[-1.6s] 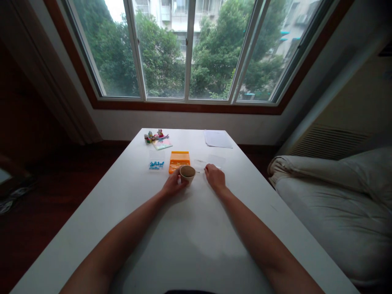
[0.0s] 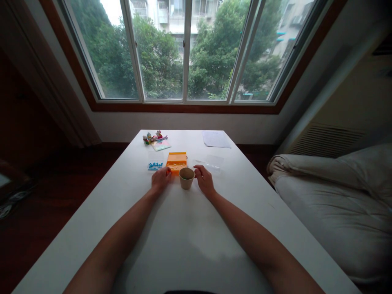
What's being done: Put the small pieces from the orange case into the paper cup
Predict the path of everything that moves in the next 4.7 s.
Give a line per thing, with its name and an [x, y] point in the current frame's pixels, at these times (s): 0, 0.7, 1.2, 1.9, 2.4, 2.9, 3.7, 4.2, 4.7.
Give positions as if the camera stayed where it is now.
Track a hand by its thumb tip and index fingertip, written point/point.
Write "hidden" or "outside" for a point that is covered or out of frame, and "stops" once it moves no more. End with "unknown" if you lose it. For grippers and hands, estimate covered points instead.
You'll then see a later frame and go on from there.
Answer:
brown paper cup: [186, 179] [186, 179] [186, 179] [191, 180] [196, 188] [196, 188] [192, 185] [186, 187] [186, 187]
orange plastic case: [176, 163] [189, 155] [201, 155] [212, 157] [204, 160] [187, 170] [182, 171] [215, 153] [190, 163]
small pale pieces: [175, 167] [185, 160] [192, 162] [204, 173] [200, 182] [197, 180] [190, 184] [186, 186] [186, 186]
left hand: [170, 173]/[170, 173] [180, 167]/[180, 165] [185, 172]/[186, 165] [194, 186]/[191, 168] [197, 193]/[196, 174] [197, 190]/[196, 178] [194, 187]/[192, 173] [171, 168]/[171, 161] [154, 170]/[153, 167]
right hand: [197, 169]/[194, 168] [206, 156]/[203, 156] [211, 153]/[209, 153] [219, 149]/[219, 152] [210, 152]/[210, 157] [194, 168]/[196, 173] [193, 170]/[194, 172] [225, 149]/[225, 157] [197, 162]/[196, 163]

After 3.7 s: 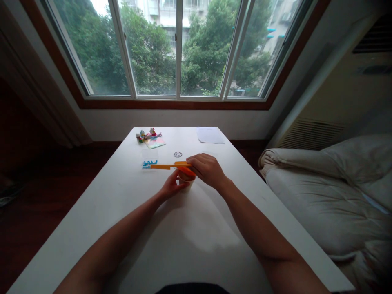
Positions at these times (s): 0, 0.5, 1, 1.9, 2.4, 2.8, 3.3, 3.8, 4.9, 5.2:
brown paper cup: [186, 181] [180, 184] [180, 184] [180, 184] [180, 184] [179, 187] [183, 184] [183, 184] [177, 184] [177, 184]
orange plastic case: [175, 167] [209, 149] [185, 160] [171, 164] stops
clear plastic case for blue pieces: [150, 162] [150, 162] [150, 162] [176, 156] [189, 155] [185, 165] [176, 176] [178, 175] [181, 162] [172, 163]
small blue pieces: [149, 163] [149, 163] [151, 163] [176, 160] [190, 160] [185, 173] [177, 184] stops
left hand: [189, 183]/[187, 169] [165, 165]/[165, 158] [149, 168]/[147, 166] [171, 164]/[171, 163] [179, 172]/[178, 159] [182, 184]/[184, 167] [186, 187]/[188, 176] [185, 186]/[185, 169] [167, 168]/[168, 168] [170, 174]/[172, 171]
right hand: [187, 166]/[188, 168] [218, 144]/[218, 153] [192, 159]/[191, 159] [187, 158]/[185, 157] [198, 150]/[193, 155] [190, 157]/[191, 164] [180, 175]/[182, 173] [184, 168]/[184, 167] [189, 163]/[189, 163] [188, 165]/[187, 162]

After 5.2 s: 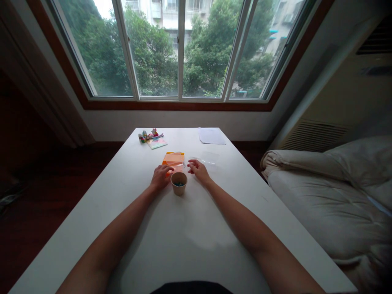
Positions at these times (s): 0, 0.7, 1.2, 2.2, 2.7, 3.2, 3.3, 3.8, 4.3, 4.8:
brown paper cup: [179, 184] [179, 184] [179, 184] [179, 184] [179, 184] [179, 184] [179, 184] [179, 183] [170, 180] [159, 157]
orange plastic case: [173, 163] [173, 163] [177, 161] [173, 161] [159, 159] [147, 156] [145, 157] [131, 157] stops
clear plastic case for blue pieces: [175, 163] [172, 164] [177, 162] [171, 161] [157, 159] [147, 156] [146, 156] [132, 157] stops
empty clear plastic case: [210, 162] [210, 162] [210, 162] [192, 162] [173, 162] [163, 157] [163, 159] [151, 159] [148, 161] [148, 161]
small blue pieces: [179, 184] [179, 184] [179, 184] [179, 184] [179, 184] [179, 184] [179, 184] [178, 180] [167, 178] hidden
left hand: [172, 174]/[174, 171] [167, 172]/[167, 170] [172, 176]/[174, 172] [167, 173]/[167, 169] [161, 170]/[161, 165] [160, 169]/[161, 164] [158, 168]/[159, 166] [147, 164]/[146, 164] [143, 166]/[144, 165] [140, 167]/[143, 165]
right hand: [190, 165]/[189, 162] [194, 168]/[193, 167] [186, 171]/[182, 169] [189, 175]/[186, 169] [175, 169]/[171, 166] [169, 161]/[167, 161] [173, 161]/[171, 162] [185, 182]/[182, 176] [170, 188]/[169, 175] [161, 163]/[164, 157]

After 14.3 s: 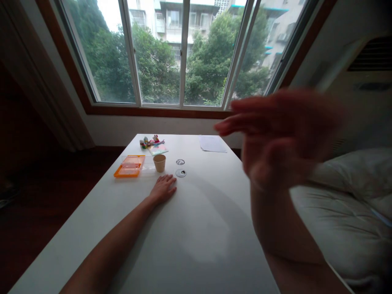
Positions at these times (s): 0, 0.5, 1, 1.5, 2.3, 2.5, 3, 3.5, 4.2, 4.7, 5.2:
right hand: [240, 151]/[224, 125] [182, 189]/[179, 184] [183, 187]/[183, 178] [186, 189]/[184, 180] unknown

